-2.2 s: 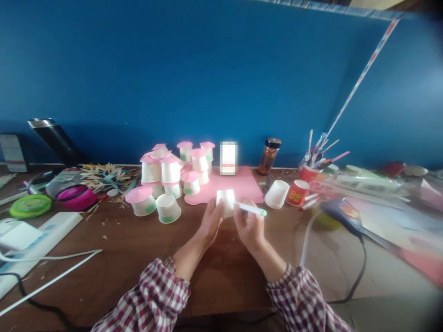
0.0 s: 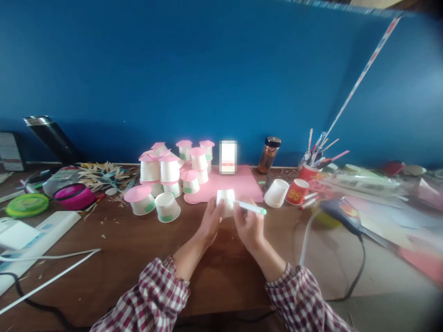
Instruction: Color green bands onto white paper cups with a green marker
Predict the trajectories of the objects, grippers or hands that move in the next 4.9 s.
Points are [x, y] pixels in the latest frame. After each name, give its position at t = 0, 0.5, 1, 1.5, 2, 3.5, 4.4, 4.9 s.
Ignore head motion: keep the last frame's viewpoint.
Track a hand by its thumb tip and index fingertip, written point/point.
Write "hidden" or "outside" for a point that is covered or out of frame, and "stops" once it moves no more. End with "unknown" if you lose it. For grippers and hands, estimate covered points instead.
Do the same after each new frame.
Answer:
green marker with white barrel: [250, 207] [248, 207] [250, 206] [261, 200] [257, 205] [242, 218] [263, 199] [260, 204]
right hand: [237, 203]/[234, 202] [236, 205]/[233, 204] [238, 203]/[235, 203] [247, 199]/[244, 201] [246, 199]/[243, 195] [233, 207]/[231, 204] [251, 197]/[246, 195] [248, 200]/[244, 203]

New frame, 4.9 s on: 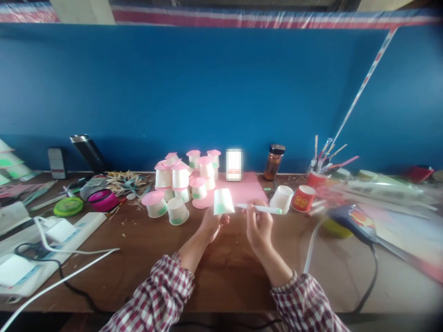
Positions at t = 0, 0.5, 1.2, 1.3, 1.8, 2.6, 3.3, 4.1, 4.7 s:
green marker with white barrel: [262, 208] [258, 208] [254, 209] [254, 210] [252, 210] [251, 210] [251, 210] [252, 209] [253, 207]
right hand: [250, 205]/[246, 208] [247, 206]/[246, 209] [244, 208]/[242, 214] [244, 208]/[242, 214] [242, 209]/[241, 214] [241, 209]/[239, 214] [242, 208]/[240, 213] [243, 207]/[240, 213] [245, 206]/[242, 212]

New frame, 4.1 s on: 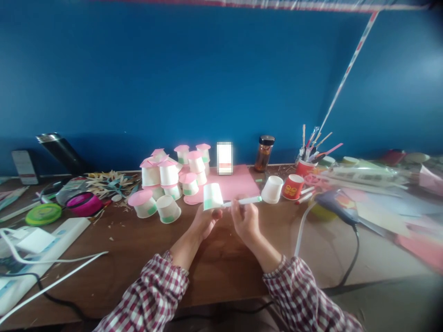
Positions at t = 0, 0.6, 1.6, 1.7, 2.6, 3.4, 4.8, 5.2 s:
green marker with white barrel: [243, 201] [245, 199] [245, 200] [244, 200] [244, 201] [252, 199] [202, 181] [171, 195]
white paper cup with green band: [213, 196] [213, 197] [210, 196] [210, 196] [211, 196] [216, 198] [183, 191] [163, 204]
left hand: [225, 207]/[221, 205] [225, 209]/[222, 204] [223, 209]/[220, 202] [223, 208]/[219, 201] [225, 210]/[222, 201] [219, 208]/[219, 205] [203, 237]/[209, 235] [208, 238]/[214, 239]
right hand: [234, 200]/[232, 206] [236, 199]/[234, 205] [236, 200]/[235, 204] [236, 200]/[235, 204] [236, 200]/[233, 206] [243, 193]/[239, 191] [186, 183]/[194, 171] [158, 202]/[163, 185]

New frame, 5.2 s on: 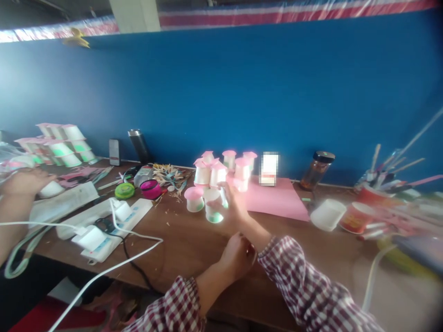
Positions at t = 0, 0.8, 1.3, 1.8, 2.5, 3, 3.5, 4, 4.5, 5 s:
green marker with white barrel: [224, 196] [347, 200] [357, 200] [375, 199] [324, 211] [329, 213] [304, 212] [300, 217] [304, 220] [299, 221]
white paper cup: [328, 215] [329, 212] [332, 210] [326, 195] [274, 218] [272, 217] [277, 222] [272, 219] [270, 211] [267, 207]
white paper cup: hidden hidden [334, 220] [334, 220] [323, 220] [326, 220] [341, 217] stops
left hand: [252, 249]/[259, 251] [251, 243]/[258, 245] [267, 253]/[277, 257] [294, 242]/[287, 219] [281, 227]/[268, 210] [280, 224]/[267, 209] [277, 220]/[271, 211] [266, 208]/[264, 206] [257, 202]/[266, 203] [262, 204]/[269, 204]
right hand: [213, 201]/[218, 186] [331, 205]/[334, 195] [333, 203]/[340, 194] [346, 194]/[352, 186] [316, 217]/[311, 209] [330, 217]/[316, 208] [295, 204]/[291, 200] [286, 213]/[286, 204] [289, 213]/[292, 208] [283, 215]/[288, 210]

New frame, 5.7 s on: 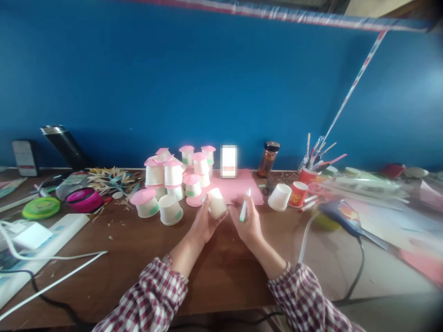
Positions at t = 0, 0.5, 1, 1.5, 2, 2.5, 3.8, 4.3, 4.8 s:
green marker with white barrel: [245, 207] [252, 208] [255, 207] [251, 207] [247, 206] [253, 201] [260, 201] [256, 203] [249, 211]
left hand: [208, 194]/[217, 195] [205, 194]/[219, 197] [209, 196]/[216, 196] [228, 211]/[214, 193] [216, 199]/[215, 193] [213, 197]/[221, 197] stops
right hand: [232, 207]/[236, 199] [245, 202]/[238, 202] [251, 200]/[244, 199] [240, 203]/[240, 201] [237, 204]/[239, 196] [247, 199]/[242, 202] [250, 198]/[250, 201] [248, 201]/[246, 201] [238, 210]/[235, 211]

